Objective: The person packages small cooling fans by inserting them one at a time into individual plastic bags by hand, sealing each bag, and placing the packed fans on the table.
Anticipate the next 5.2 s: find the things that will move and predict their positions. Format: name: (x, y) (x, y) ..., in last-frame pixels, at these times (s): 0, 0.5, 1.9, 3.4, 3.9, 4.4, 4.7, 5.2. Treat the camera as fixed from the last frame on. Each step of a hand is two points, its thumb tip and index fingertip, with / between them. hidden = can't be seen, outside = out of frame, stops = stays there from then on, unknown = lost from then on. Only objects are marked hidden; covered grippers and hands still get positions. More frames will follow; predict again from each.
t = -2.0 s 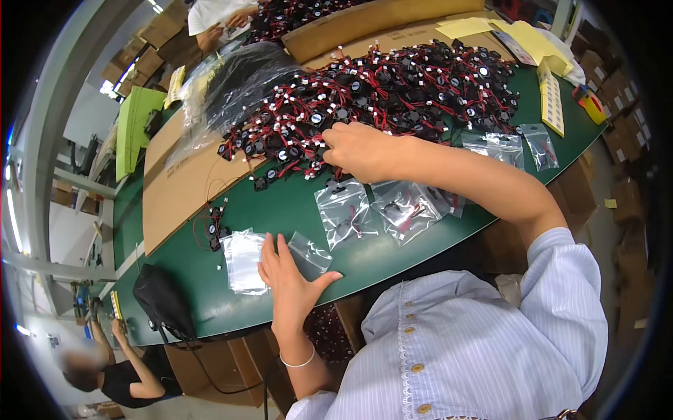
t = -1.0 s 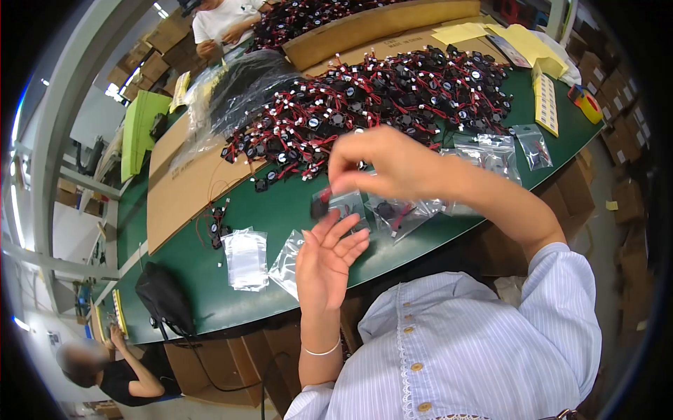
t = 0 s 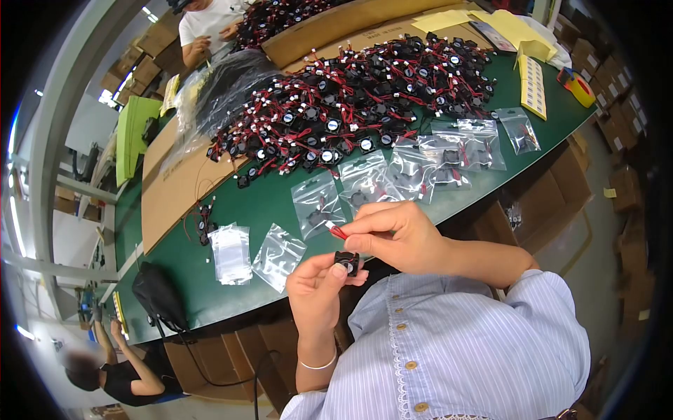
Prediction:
small black fan with red wires: (346, 264) (350, 261) (358, 250) (336, 273) (336, 284) (383, 305) (388, 301) (395, 307)
clear zip bag: (279, 256) (279, 256) (284, 248) (336, 275) (328, 291) (378, 313) (382, 306) (389, 304)
left hand: (335, 266)/(342, 247) (331, 263)/(346, 247) (314, 272)/(256, 232) (349, 292)/(323, 244) (341, 299)/(327, 250) (375, 303)/(381, 288) (380, 298)/(384, 280) (388, 293)/(393, 270)
right hand: (351, 248)/(338, 238) (371, 248)/(354, 239) (376, 261)/(361, 234) (347, 281)/(335, 264) (351, 293)/(333, 273) (399, 316)/(383, 298) (402, 292)/(393, 284) (414, 300)/(399, 291)

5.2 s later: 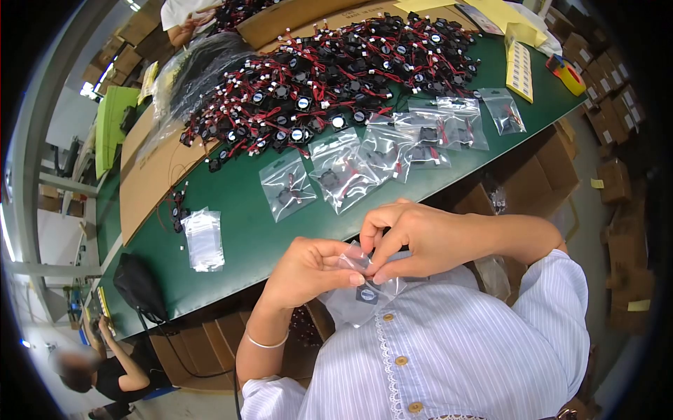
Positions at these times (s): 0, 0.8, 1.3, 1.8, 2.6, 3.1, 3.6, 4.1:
small black fan with red wires: (367, 293) (360, 294) (363, 270) (359, 265) (369, 277) (374, 280) (371, 280) (392, 271)
clear zip bag: (363, 290) (360, 280) (365, 245) (369, 238) (379, 249) (384, 251) (384, 249) (388, 252)
left hand: (359, 278)/(365, 253) (367, 261)/(365, 248) (323, 245)/(335, 218) (362, 273)/(364, 258) (367, 274)/(376, 270) (345, 256)/(370, 266) (348, 253)/(372, 260) (369, 248)/(365, 244)
right hand: (387, 285)/(370, 276) (391, 298)/(374, 291) (391, 253)/(374, 262) (393, 270)/(379, 267) (397, 274)/(373, 264) (393, 258)/(378, 260) (392, 262)/(370, 251) (394, 252)/(400, 243)

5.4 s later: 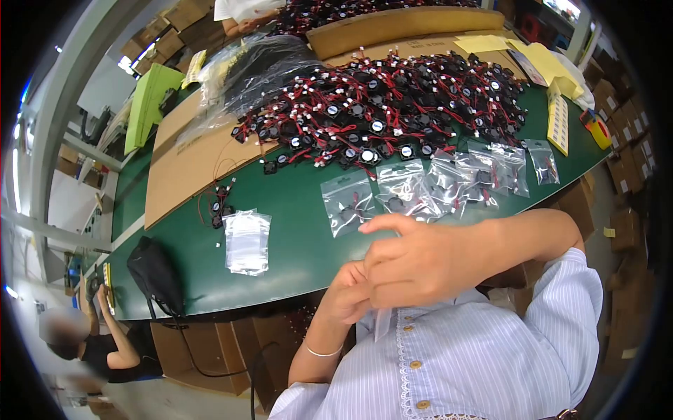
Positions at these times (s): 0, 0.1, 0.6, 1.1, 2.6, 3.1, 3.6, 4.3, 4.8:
clear zip bag: (383, 315) (368, 324) (361, 305) (328, 214) stops
clear zip bag: (247, 243) (247, 243) (247, 243) (247, 239) (403, 257) (401, 259) (395, 262) (406, 257) (411, 264)
left hand: (380, 293)/(392, 278) (372, 287)/(387, 280) (356, 281)/(364, 281) (247, 243)/(229, 239) (401, 268)/(401, 276) (420, 257)/(419, 265) (419, 271)/(414, 283) (410, 269)/(406, 284) (416, 278)/(407, 291)
right hand: (390, 306)/(388, 299) (380, 313)/(379, 304) (373, 300)/(366, 290) (334, 204)/(336, 184) (430, 260)/(432, 272) (437, 262)/(435, 252) (436, 280)/(414, 265) (434, 266)/(424, 244) (439, 290)/(435, 283)

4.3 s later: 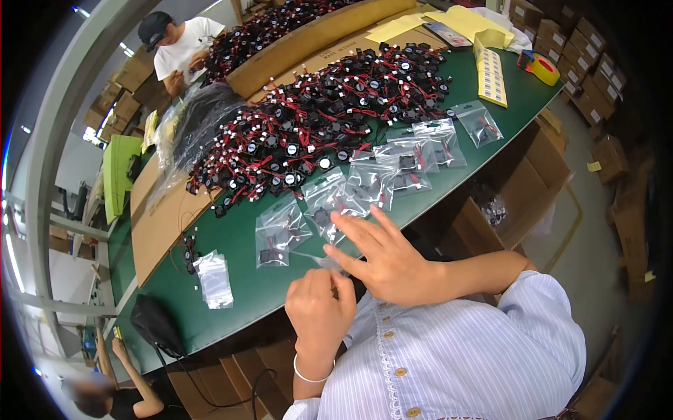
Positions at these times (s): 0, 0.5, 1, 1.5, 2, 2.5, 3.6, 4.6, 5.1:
small black fan with red wires: hidden hidden hidden hidden hidden hidden (314, 227) (323, 270) (328, 272)
clear zip bag: (324, 264) (326, 269) (333, 253) (355, 274) (317, 272) (270, 266) (254, 291) stops
left hand: (334, 273)/(332, 287) (340, 280)/(335, 294) (343, 271)/(340, 285) (385, 293)/(340, 224) (340, 285)/(303, 248) (297, 278)/(244, 247) (280, 253)/(315, 242) (310, 269)/(311, 259) (314, 267)/(319, 259)
right hand: (358, 265)/(338, 248) (360, 287)/(351, 282) (362, 268)/(355, 251) (361, 263)/(352, 262) (362, 212)/(361, 208) (329, 149)/(328, 142) (309, 213)/(297, 216) (331, 250)/(320, 242) (344, 267)/(329, 259)

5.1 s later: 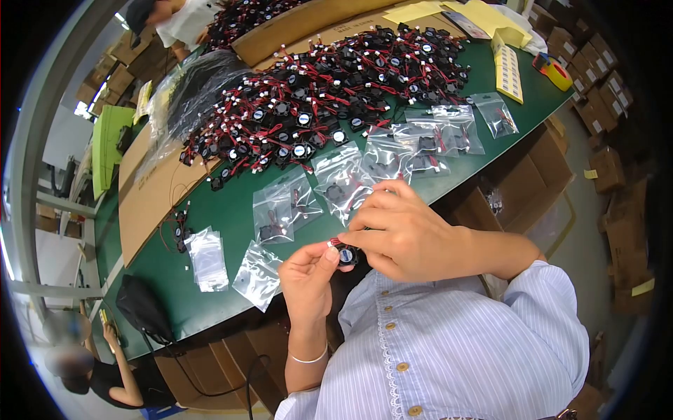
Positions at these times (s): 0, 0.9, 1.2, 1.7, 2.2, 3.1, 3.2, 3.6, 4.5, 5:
small black fan with red wires: (346, 255) (345, 264) (332, 255) (319, 259) (315, 264) (322, 276) (328, 284) (355, 302) (370, 315) (370, 301)
clear zip bag: (259, 275) (272, 269) (299, 270) (309, 269) (311, 274) (313, 295) (323, 301) (352, 315) (375, 306) (368, 292)
left hand: (330, 249)/(334, 240) (299, 288)/(249, 251) (327, 285)/(281, 241) (334, 281)/(298, 236) (337, 285)/(307, 236) (310, 283)/(306, 273) (320, 291)/(318, 281) (346, 306)/(347, 292) (370, 289)/(370, 279) (365, 272)/(363, 262)
right hand: (365, 251)/(350, 240) (356, 277)/(346, 253) (341, 266)/(332, 243) (330, 268)/(314, 252) (324, 273)/(317, 254) (335, 286)/(319, 267) (341, 294)/(323, 275) (374, 305)/(358, 299) (390, 293)/(379, 292) (400, 279)/(373, 269)

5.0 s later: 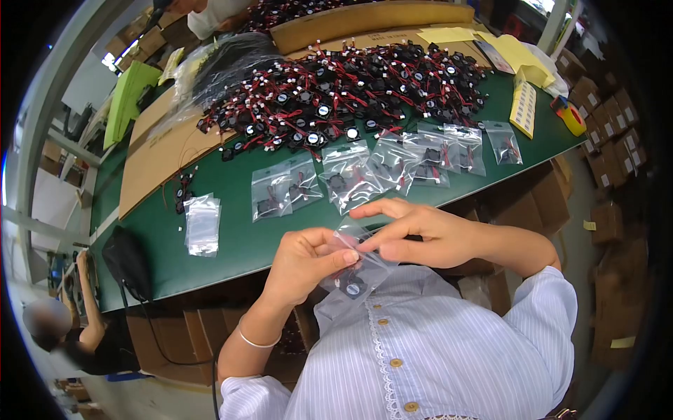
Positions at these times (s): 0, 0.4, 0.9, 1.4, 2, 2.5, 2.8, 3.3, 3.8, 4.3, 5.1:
small black fan with red wires: (352, 288) (361, 288) (363, 279) (357, 289) (350, 300) (329, 242) (316, 207) (306, 215) stops
clear zip bag: (352, 275) (357, 269) (353, 260) (352, 259) (346, 289) (353, 274) (306, 215) (309, 202) stops
clear zip bag: (203, 226) (203, 226) (203, 226) (203, 226) (203, 226) (203, 226) (203, 226) (203, 221) (198, 211) (270, 215) (314, 222)
left hand: (353, 257)/(352, 248) (361, 253)/(360, 245) (349, 247)/(351, 240) (345, 255)/(346, 256) (320, 257)/(328, 261) (328, 243)/(347, 246) (250, 226)/(263, 220) (209, 234)/(193, 232) (188, 231)/(199, 222) (246, 236)/(273, 228) (321, 249)/(314, 253)
right hand: (385, 267)/(362, 254) (383, 273)/(363, 262) (373, 249)/(378, 244) (366, 263)/(375, 255) (376, 285)/(381, 274) (349, 257)/(334, 252) (321, 206)/(323, 198) (310, 145)/(312, 128) (303, 199)/(298, 180) (289, 200)/(286, 174) (335, 261)/(341, 252)

